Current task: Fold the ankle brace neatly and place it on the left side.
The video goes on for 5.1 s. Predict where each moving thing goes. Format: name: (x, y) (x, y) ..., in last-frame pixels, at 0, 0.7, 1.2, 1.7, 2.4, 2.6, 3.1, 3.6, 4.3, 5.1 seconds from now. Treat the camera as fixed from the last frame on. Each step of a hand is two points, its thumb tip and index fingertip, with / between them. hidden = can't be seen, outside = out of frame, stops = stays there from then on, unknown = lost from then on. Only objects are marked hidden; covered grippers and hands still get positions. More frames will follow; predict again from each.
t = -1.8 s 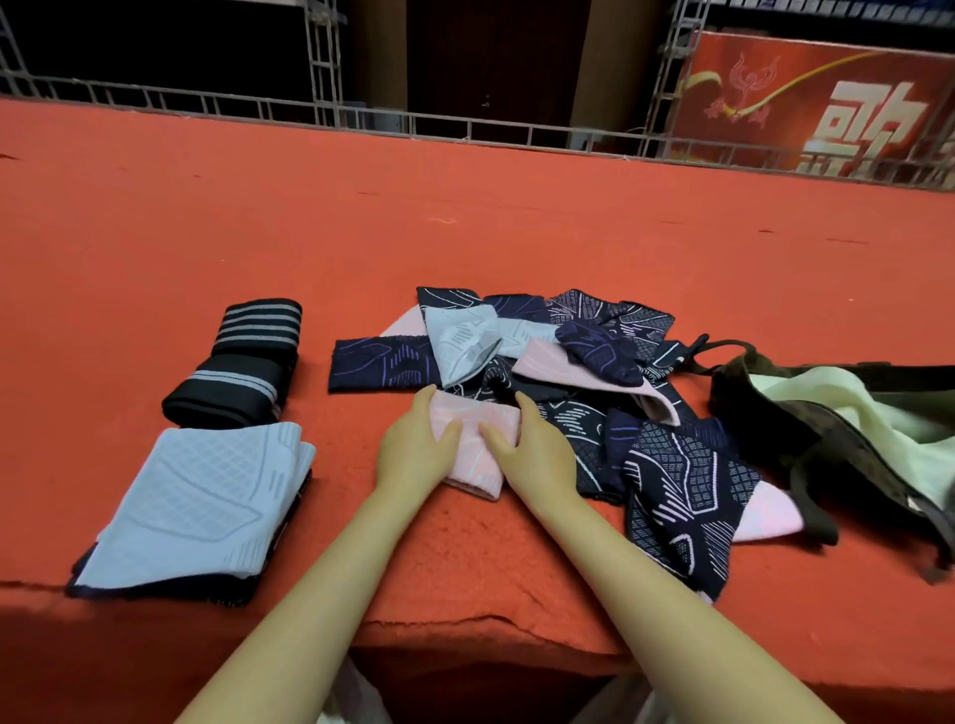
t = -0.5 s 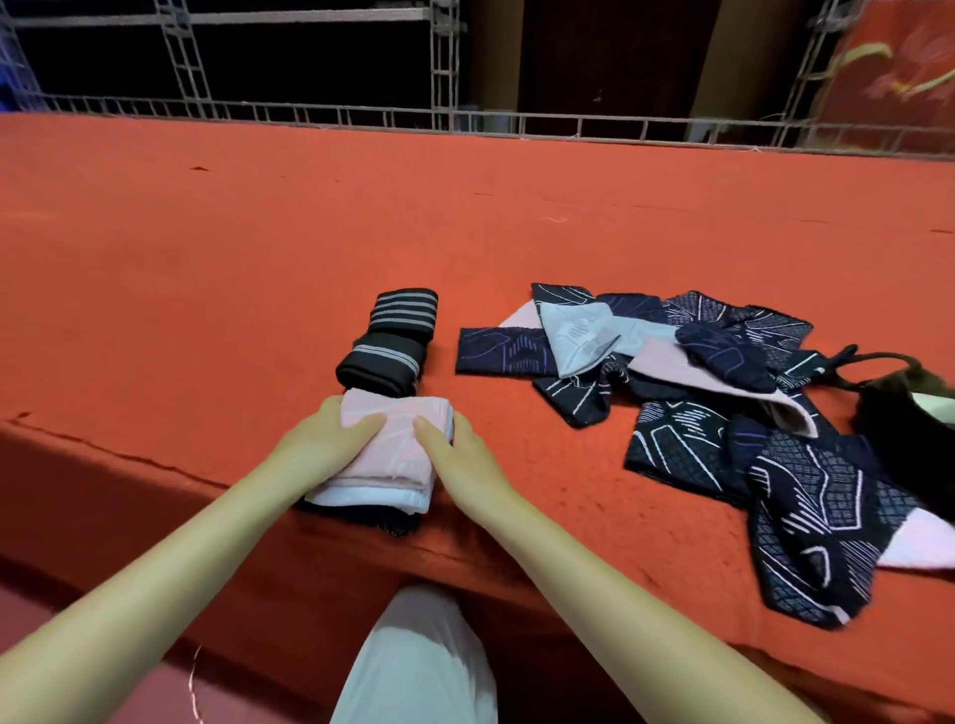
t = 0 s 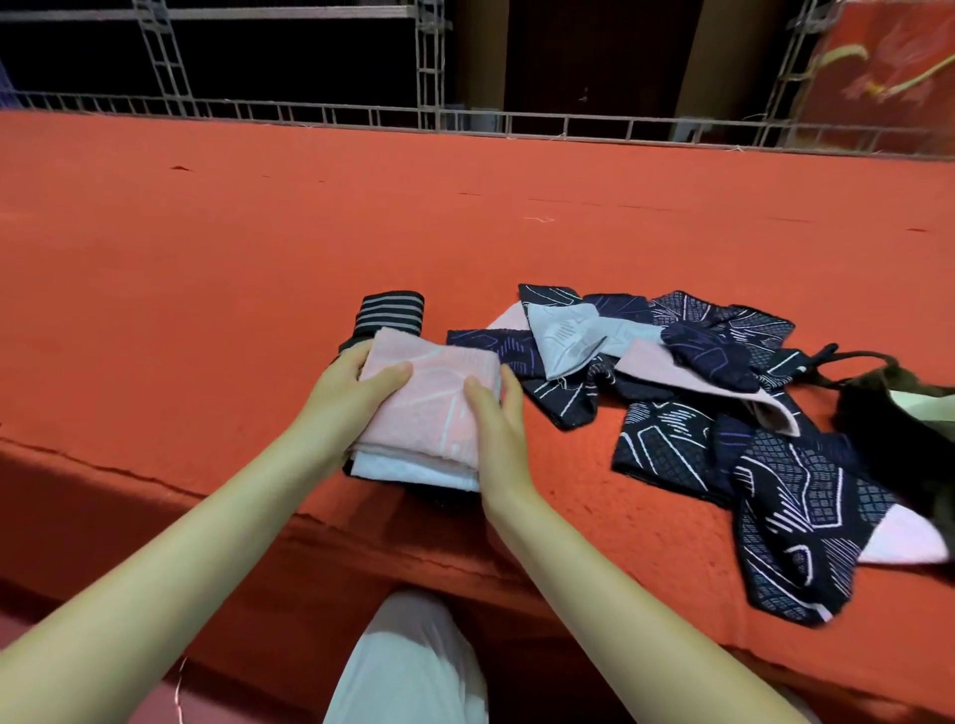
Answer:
pink ankle brace: (430, 397) (447, 439) (400, 438) stops
stack of folded light blue and black braces: (415, 469) (425, 490) (420, 502) stops
navy ankle brace with purple pattern: (710, 355) (710, 355) (715, 347) (705, 350) (699, 407) (682, 417) (685, 417) (684, 397) (670, 378) (667, 382)
left hand: (404, 364)/(407, 346) (451, 382)/(448, 338) (640, 365)/(645, 349) (604, 382)/(613, 363) (612, 341)/(620, 326) (652, 350)/(680, 354) (662, 356)/(679, 363) (660, 373)/(659, 353) (618, 351)/(614, 318) (596, 361)/(584, 337)
right hand: (463, 384)/(488, 364) (490, 395)/(495, 397) (734, 356)/(739, 351) (717, 362)/(740, 349) (704, 336)/(697, 329) (688, 348)/(677, 345) (685, 347)/(676, 342) (712, 343)/(703, 337) (734, 346)/(729, 339) (742, 355)/(731, 354)

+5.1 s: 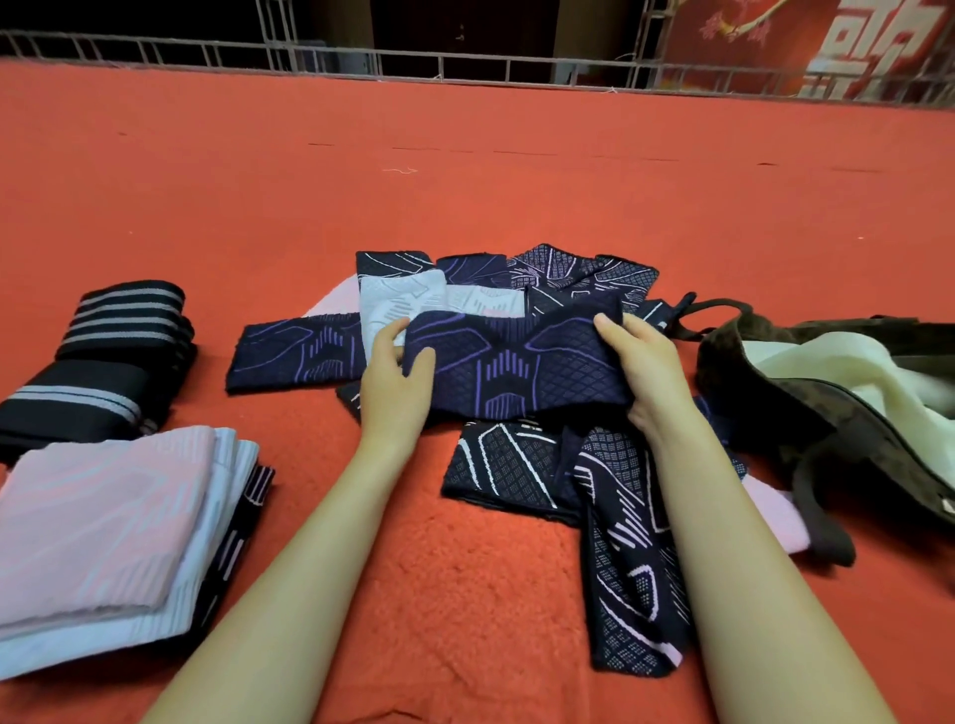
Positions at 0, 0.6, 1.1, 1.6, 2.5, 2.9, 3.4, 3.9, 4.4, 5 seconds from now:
navy ankle brace with purple pattern: (515, 363) (483, 347) (467, 366) (468, 373) (475, 336) (196, 416) (176, 507) (90, 533) stops
pink ankle brace: (564, 395) (564, 395) (564, 395) (564, 395) (564, 395) (564, 395) (564, 395) (544, 364) (554, 358) (472, 403)
left hand: (425, 349)/(410, 318) (443, 334)/(466, 322) (425, 363)/(427, 328) (441, 361)/(440, 349) (421, 308)/(399, 240) (84, 377)/(63, 281) (136, 450)/(137, 361) (489, 408)/(491, 368) (490, 357)/(482, 323) (427, 397)/(427, 361)
right hand: (593, 322)/(581, 322) (550, 295)/(489, 316) (492, 364)/(502, 340) (499, 359)/(504, 343) (513, 281)/(469, 294) (226, 330)/(224, 380) (325, 389)/(362, 448) (612, 374)/(606, 406) (599, 369)/(632, 349) (515, 403)/(514, 424)

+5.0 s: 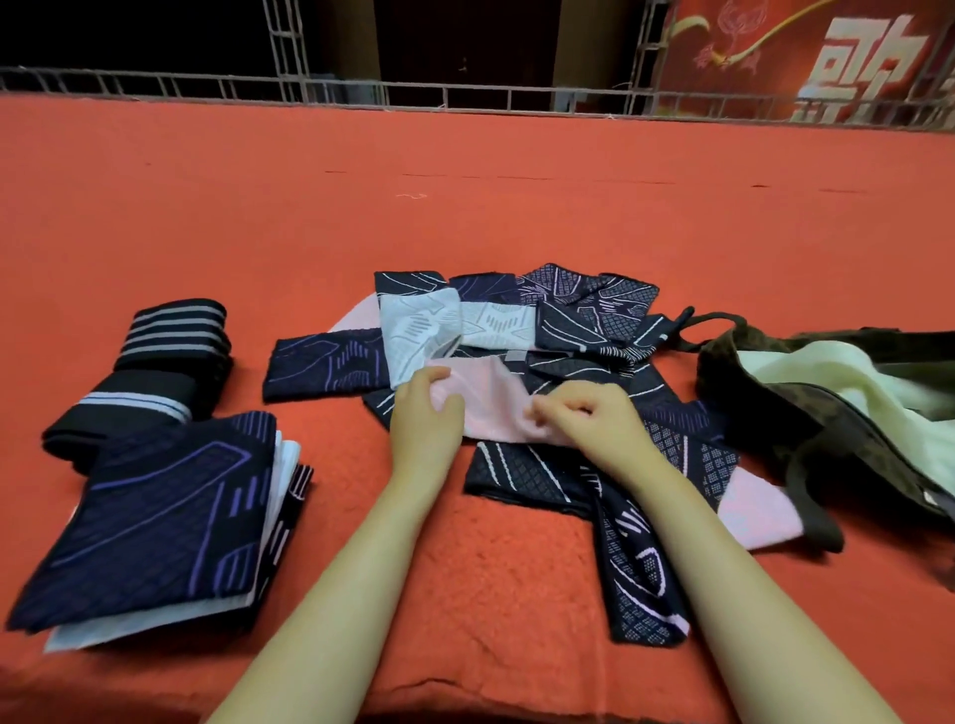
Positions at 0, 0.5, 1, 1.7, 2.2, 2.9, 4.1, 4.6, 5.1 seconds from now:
stack of folded light blue and black braces: (187, 609) (187, 609) (187, 609) (187, 609) (187, 609) (187, 609) (187, 609) (95, 604) (108, 597)
navy ankle brace with purple pattern: (157, 519) (157, 519) (157, 519) (157, 519) (157, 519) (157, 519) (157, 519) (92, 573) (95, 571)
pink ankle brace: (495, 403) (481, 400) (532, 399) (488, 419) (477, 403) (479, 413) (130, 537) outside (32, 550)
black wrap with grey stripes: (125, 411) (125, 411) (125, 411) (125, 411) (125, 411) (125, 411) (125, 411) (125, 411) (76, 409)
left hand: (449, 402)/(448, 370) (432, 396)/(435, 356) (441, 396)/(447, 360) (474, 372)/(468, 390) (439, 366)/(430, 389) (459, 373)/(444, 403) (187, 455)/(158, 432) unknown
right hand: (531, 407)/(530, 426) (507, 443)/(521, 399) (611, 363)/(607, 364) (500, 405)/(478, 393) (518, 412)/(516, 380) (518, 396)/(523, 407) (144, 512)/(246, 489) (75, 514)/(160, 483) (126, 495)/(213, 475)

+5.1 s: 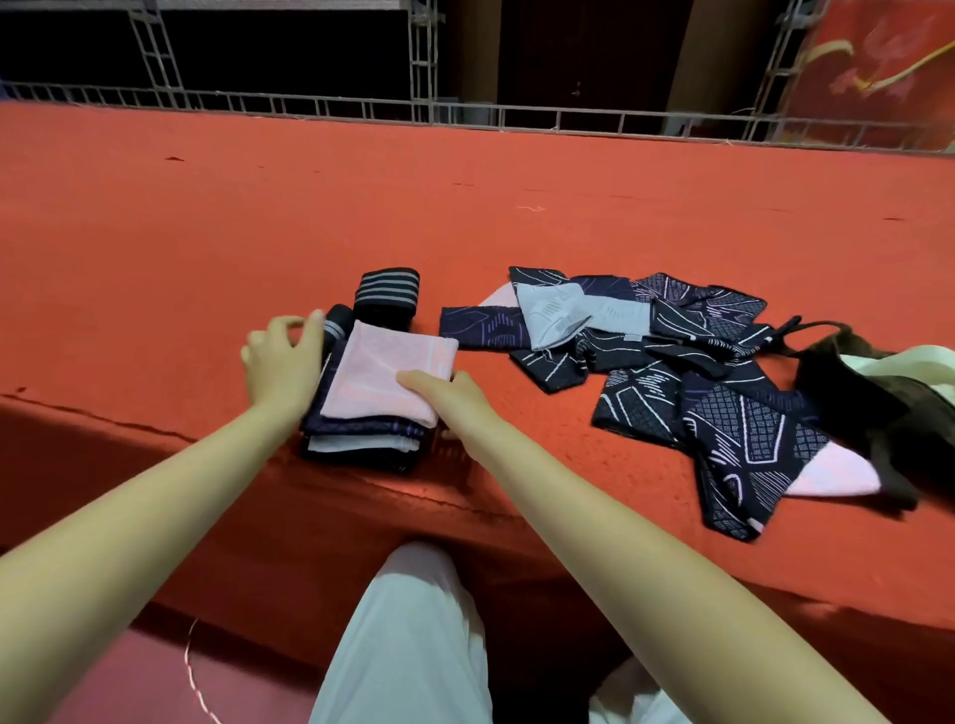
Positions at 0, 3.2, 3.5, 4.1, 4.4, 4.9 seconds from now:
stack of folded light blue and black braces: (366, 440) (318, 436) (320, 434) (320, 424) stops
navy ankle brace with purple pattern: (358, 424) (296, 414) (300, 410) (306, 415) stops
pink ankle brace: (388, 375) (332, 366) (334, 365) (321, 363) stops
black ankle brace with pink pattern: (746, 451) (746, 451) (746, 451) (746, 451) (735, 459) (704, 432)
black wrap with grey stripes: (331, 331) (380, 325) stops
left hand: (323, 310)/(314, 325) (318, 350)/(317, 356) (318, 353)/(311, 357) (522, 334)/(540, 320) (662, 405)/(670, 389) (691, 386)/(696, 361)
right hand: (398, 371)/(426, 379) (320, 364)/(362, 352) (333, 354)/(374, 355) (590, 347)/(580, 348) (769, 403)/(757, 403) (735, 379)/(732, 376)

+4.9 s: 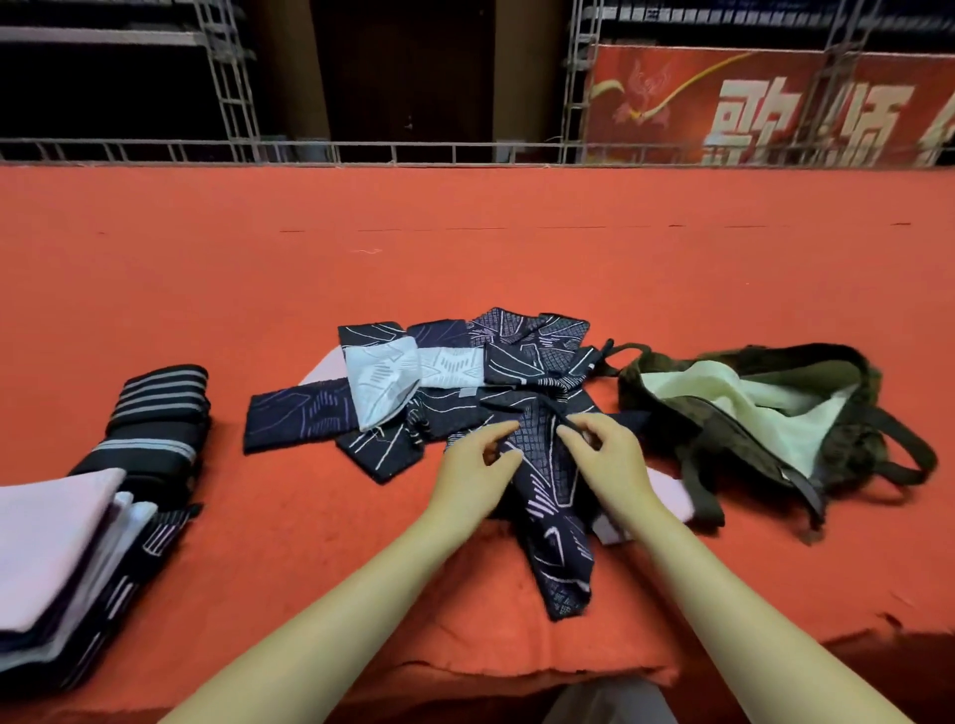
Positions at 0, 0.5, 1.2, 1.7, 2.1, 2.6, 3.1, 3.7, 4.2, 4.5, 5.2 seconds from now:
black ankle brace with pink pattern: (546, 485) (486, 458) (489, 414) (475, 417) (451, 422) (422, 431) (340, 458) (290, 495) stops
light blue ankle brace: (382, 378) (382, 378) (382, 378) (382, 378) (382, 378) (382, 378) (382, 378) (382, 378) (382, 377) (397, 374) (471, 371)
left hand: (517, 451)/(519, 420) (448, 412)/(455, 411) (415, 414)/(410, 388) (441, 420)/(450, 403) (436, 423)/(416, 379) (396, 431)/(362, 401) (307, 448)/(283, 408) (327, 430)/(330, 411) (341, 439)/(346, 430) (336, 435)/(347, 425) (424, 406)/(425, 391)
right hand: (560, 429)/(557, 426) (502, 393)/(493, 395) (572, 369)/(566, 368) (511, 370)/(505, 367) (465, 425)/(456, 412) (443, 438)/(454, 400) (438, 447)/(431, 419) (414, 393)/(421, 391) (416, 378)/(419, 361) (422, 344)/(402, 328) (520, 329)/(513, 300)

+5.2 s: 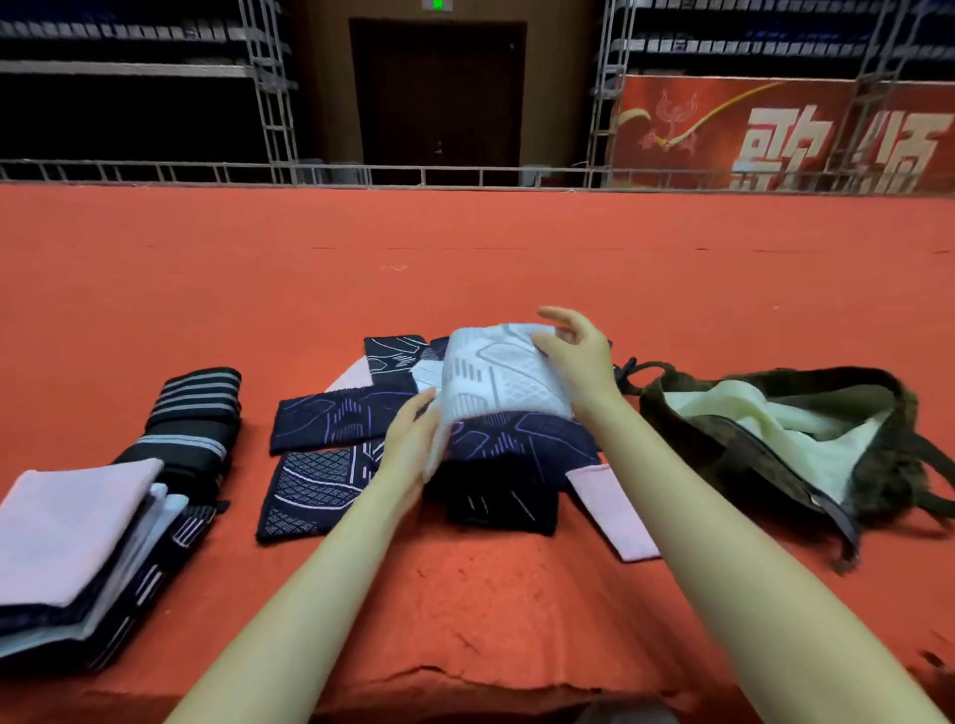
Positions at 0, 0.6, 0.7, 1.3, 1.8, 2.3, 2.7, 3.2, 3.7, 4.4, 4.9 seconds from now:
light blue ankle brace: (492, 381) (503, 442) (501, 441) (472, 439) (470, 442) (462, 436) (438, 448) (439, 447) (440, 449) (438, 431) (311, 491)
left hand: (445, 414)/(447, 399) (431, 430)/(443, 413) (427, 425)/(439, 408) (424, 420)/(440, 402) (463, 436)/(457, 412) (450, 426)/(446, 396) (408, 438)/(406, 409) (400, 431)/(394, 402) (403, 433)/(393, 399) (415, 421)/(400, 379) (274, 499)/(261, 460)
right hand: (542, 340)/(536, 312) (569, 410)/(570, 401) (572, 401)/(566, 401) (513, 443)/(480, 428) (503, 434)/(495, 414) (484, 420)/(478, 398) (453, 474)/(445, 450) (462, 470)/(452, 464) (466, 467)/(456, 459) (470, 446)/(469, 427) (342, 485)/(347, 500)

